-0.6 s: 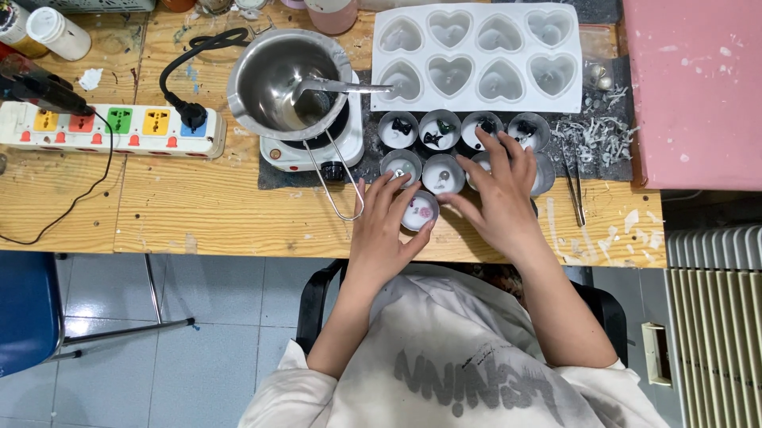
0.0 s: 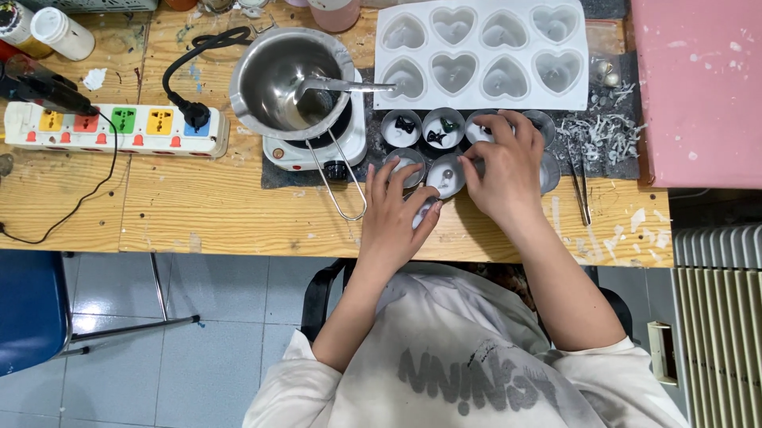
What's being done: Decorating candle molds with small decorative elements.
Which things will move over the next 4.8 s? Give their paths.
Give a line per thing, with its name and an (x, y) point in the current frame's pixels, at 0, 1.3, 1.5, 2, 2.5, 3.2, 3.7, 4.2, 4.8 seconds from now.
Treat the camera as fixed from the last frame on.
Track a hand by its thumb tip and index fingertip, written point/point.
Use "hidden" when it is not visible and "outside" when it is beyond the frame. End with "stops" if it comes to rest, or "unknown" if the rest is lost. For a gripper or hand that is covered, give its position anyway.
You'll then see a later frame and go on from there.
left hand: (439, 206)/(433, 195) (459, 195)/(438, 158) (430, 202)/(425, 180) (429, 235)/(394, 193) (434, 234)/(406, 199) (434, 237)/(403, 189) (337, 203)/(350, 174) (312, 207)/(336, 189) (386, 224)/(389, 203)
right hand: (464, 163)/(470, 161) (559, 169)/(570, 161) (564, 172)/(568, 173) (491, 238)/(545, 203) (490, 240)/(551, 193) (490, 242)/(557, 181) (495, 240)/(561, 183) (502, 239)/(566, 181) (578, 198)/(591, 204)

